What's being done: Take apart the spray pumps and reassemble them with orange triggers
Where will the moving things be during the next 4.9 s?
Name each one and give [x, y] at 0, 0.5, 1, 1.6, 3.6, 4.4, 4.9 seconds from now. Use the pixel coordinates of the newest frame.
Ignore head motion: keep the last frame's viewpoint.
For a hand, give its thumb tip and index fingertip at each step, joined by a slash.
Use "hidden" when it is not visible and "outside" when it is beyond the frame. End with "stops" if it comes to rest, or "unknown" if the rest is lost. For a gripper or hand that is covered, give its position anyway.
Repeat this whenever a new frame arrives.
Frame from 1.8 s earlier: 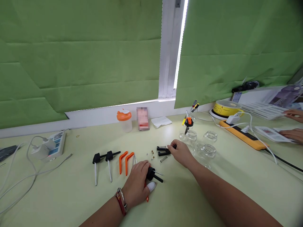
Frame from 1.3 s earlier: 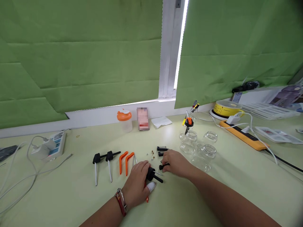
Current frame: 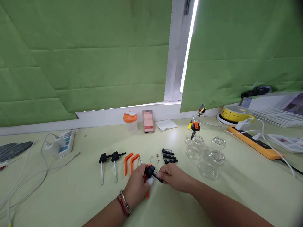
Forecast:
black pump head with metal spout: [150, 171] [162, 191] [164, 175] [166, 157] hidden [91, 158] [91, 158]
orange trigger: [145, 182] [164, 186] [143, 170] [124, 156] [123, 159] stops
thin metal piston rod: [157, 173] [163, 176] [143, 165] [141, 162] stops
black pump head with metal spout: [196, 127] [196, 127] [196, 127] [196, 127] [195, 126] [147, 188] [142, 177]
orange trigger: [196, 125] [196, 125] [196, 125] [196, 125] hidden [151, 183] [150, 175]
clear glass bottle: [192, 145] [192, 145] [192, 145] [192, 145] [192, 141] [148, 205] [141, 205]
black plastic pump tube: [193, 136] [193, 136] [193, 136] [193, 136] [193, 134] [170, 165] [142, 204]
left hand: [153, 178]/[152, 171] [157, 203]/[166, 193] unknown
right hand: [157, 174]/[165, 183] [157, 165]/[161, 172] [150, 168]/[143, 166] [162, 153]/[161, 154] [192, 128]/[190, 125] [153, 189]/[151, 173] [166, 159]/[171, 172]

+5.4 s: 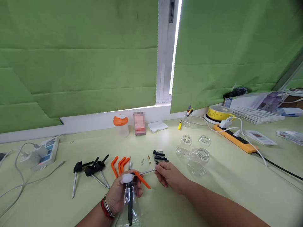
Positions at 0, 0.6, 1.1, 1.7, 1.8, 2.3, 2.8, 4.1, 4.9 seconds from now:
black pump head with metal spout: [132, 180] [130, 180] [124, 176] [119, 174] [118, 174] [129, 180] [126, 179] [128, 186] [124, 179]
orange trigger: [141, 178] [140, 178] [134, 171] [129, 166] [129, 164] [136, 164] [132, 162] [137, 166] [130, 158]
clear glass bottle: [130, 211] [129, 212] [126, 209] [130, 201] [135, 197] [149, 185] [147, 179] [151, 189] [189, 164]
black plastic pump tube: [130, 209] [129, 209] [126, 203] [127, 194] [130, 191] [145, 182] [144, 177] [148, 188] [142, 176]
left hand: [135, 175]/[140, 175] [134, 175]/[138, 176] [127, 171]/[134, 170] [122, 167]/[128, 163] [121, 166]/[127, 161] [134, 169]/[137, 172] [130, 167]/[129, 176] [135, 172]/[131, 183] [126, 164]/[124, 180]
right hand: [156, 165]/[157, 172] [155, 166]/[155, 170] [155, 168]/[155, 171] [151, 166]/[152, 171] [149, 172]/[152, 180] [156, 171]/[152, 177] [159, 172]/[153, 161] [160, 191]/[155, 172] [187, 173]/[194, 154]

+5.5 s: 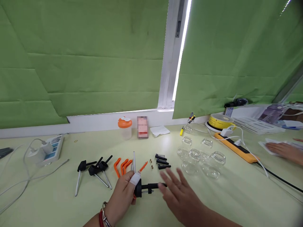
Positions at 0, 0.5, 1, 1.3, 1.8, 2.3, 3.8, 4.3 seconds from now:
black pump head with metal spout: [137, 188] [141, 178] [139, 180] [142, 182] [139, 178] stops
orange trigger: [143, 167] [139, 182] [145, 197] [148, 199] [145, 195] [144, 193] [143, 192] [143, 196]
black plastic pump tube: [157, 186] [155, 177] [153, 179] [153, 178] [150, 176] [149, 175] [150, 173] [159, 170]
left hand: [141, 172]/[138, 187] [146, 188]/[142, 174] [146, 183]/[140, 189] [148, 187]/[141, 189] [145, 184]/[140, 187] [144, 182]/[140, 186] [143, 181]/[140, 184] [143, 182]/[140, 187]
right hand: [170, 192]/[160, 184] [156, 176]/[156, 184] [156, 180]/[151, 175] [156, 180]/[150, 172] [152, 179]/[146, 174] [151, 177]/[148, 173] [151, 176]/[148, 171] [159, 173]/[158, 173]

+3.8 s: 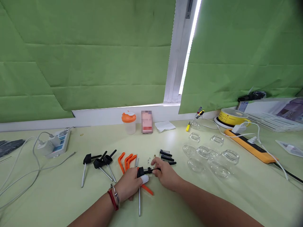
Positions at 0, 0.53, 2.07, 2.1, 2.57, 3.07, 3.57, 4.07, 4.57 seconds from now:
black pump head with metal spout: [141, 172] [141, 174] [144, 177] stops
orange trigger: [147, 189] [147, 193] [147, 197] stops
black plastic pump tube: [154, 170] [164, 167] [163, 172] [163, 172] [163, 168] [165, 165] [165, 165] [169, 165] [169, 165]
right hand: [155, 172]/[152, 167] [163, 169]/[163, 170] [162, 178]/[166, 176] [163, 178]/[166, 175] [155, 172]/[159, 149] [159, 167]/[160, 149] [159, 167]/[160, 149] [166, 149]/[164, 147] [166, 143]/[164, 151]

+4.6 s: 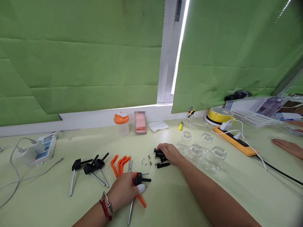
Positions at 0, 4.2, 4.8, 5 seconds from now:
right hand: [160, 144]/[157, 151] [155, 172]/[154, 162] [154, 167]/[152, 149] [155, 166]/[151, 149]

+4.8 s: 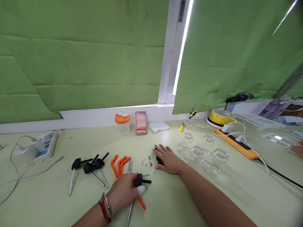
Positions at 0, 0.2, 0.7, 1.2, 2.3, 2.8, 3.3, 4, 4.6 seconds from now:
black pump head with metal spout: [138, 180] [138, 181] [140, 182] [139, 180] hidden [146, 185] [159, 154] [147, 180] [56, 160]
orange trigger: [141, 202] [140, 204] [136, 202] [134, 200] hidden [141, 181] [119, 159] [119, 162] [119, 162]
thin metal piston rod: [146, 175] [146, 176] [148, 180] [147, 184] [144, 173] [131, 172] stops
right hand: [155, 168]/[152, 149] [155, 167]/[152, 150] [149, 181]/[150, 188] [149, 190]/[150, 188] [145, 170]/[143, 173] [146, 167]/[139, 169] [157, 155]/[154, 154] [144, 183]/[140, 183] [158, 149]/[157, 144]

